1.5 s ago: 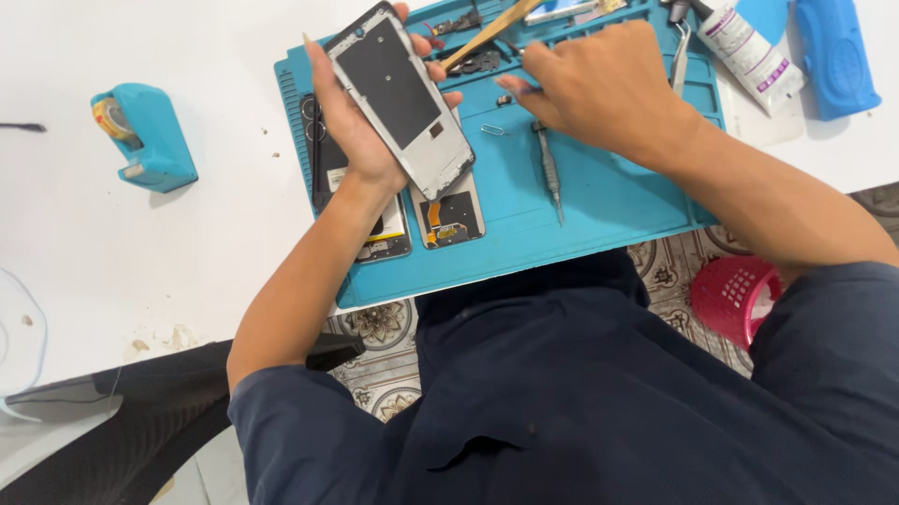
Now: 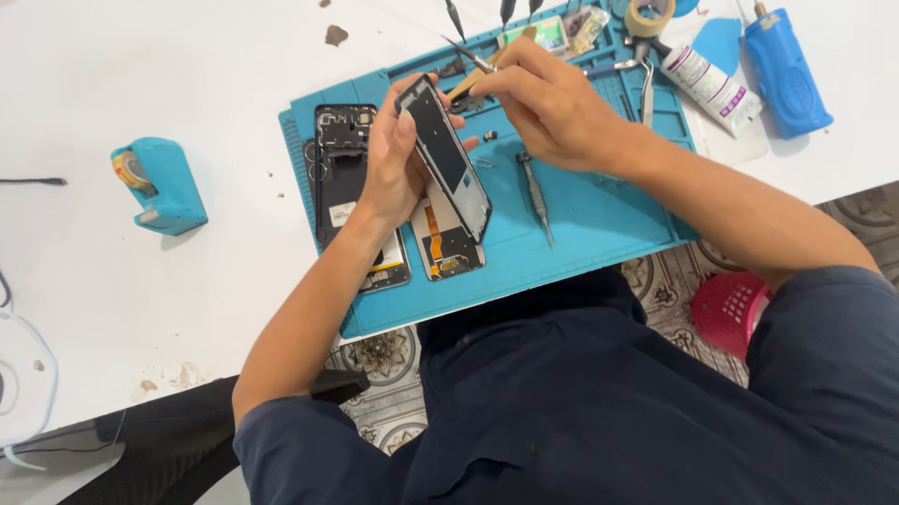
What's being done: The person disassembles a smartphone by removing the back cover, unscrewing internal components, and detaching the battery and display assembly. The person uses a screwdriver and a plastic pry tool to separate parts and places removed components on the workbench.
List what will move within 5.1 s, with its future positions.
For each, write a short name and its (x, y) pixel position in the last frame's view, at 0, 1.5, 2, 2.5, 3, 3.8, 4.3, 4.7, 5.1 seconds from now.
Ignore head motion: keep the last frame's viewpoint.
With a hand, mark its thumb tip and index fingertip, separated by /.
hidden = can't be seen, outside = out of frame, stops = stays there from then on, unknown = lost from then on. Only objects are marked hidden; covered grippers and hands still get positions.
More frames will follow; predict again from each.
green-capped precision screwdriver: (482, 65) (516, 120) (517, 121) (517, 121) (518, 121) (538, 135) (525, 135) (530, 136) (524, 131)
left hand: (407, 119)/(435, 80) (385, 94)/(454, 80) (364, 91)/(448, 85) (367, 96)/(448, 83) (369, 104)/(447, 86) (386, 154)/(432, 78) (402, 153)/(440, 81) (407, 159)/(435, 88) (409, 166)/(443, 107)
right hand: (503, 98)/(475, 83) (499, 114)/(484, 88) (495, 117)/(477, 93) (495, 115)/(479, 90) (495, 118)/(479, 93) (512, 119)/(495, 109) (500, 124)/(481, 110) (500, 127)/(481, 112) (495, 127)/(476, 102)

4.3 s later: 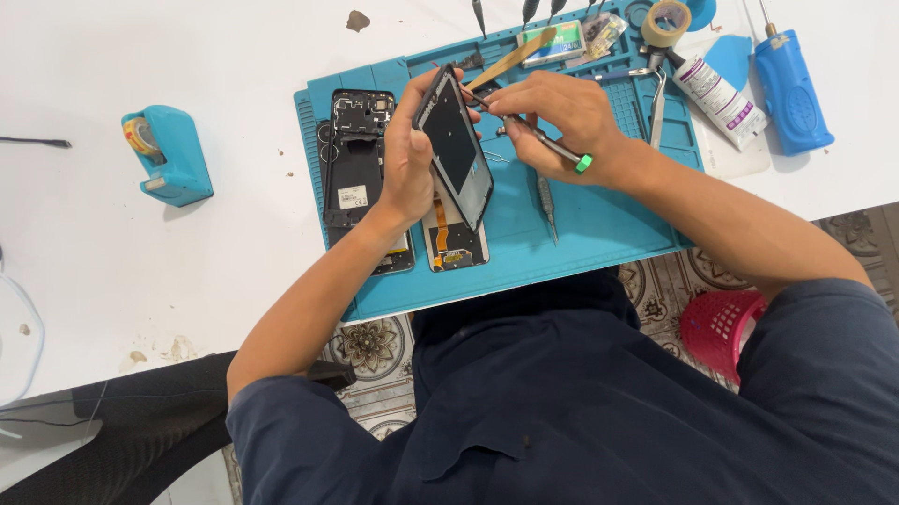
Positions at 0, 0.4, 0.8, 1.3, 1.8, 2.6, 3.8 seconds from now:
green-capped precision screwdriver: (538, 135) (542, 136) (536, 131) (531, 148) (526, 143) (544, 149) (541, 154)
left hand: (418, 141)/(457, 76) (423, 147)/(453, 82) (423, 155)/(458, 101) (405, 120)/(443, 84) (410, 131)/(445, 86) (408, 135)/(452, 95) (410, 121)/(443, 79)
right hand: (514, 122)/(497, 106) (513, 125)/(496, 109) (508, 125)/(492, 99) (507, 142)/(494, 130) (505, 139)/(492, 122) (522, 138)/(501, 134) (524, 152)/(507, 160)

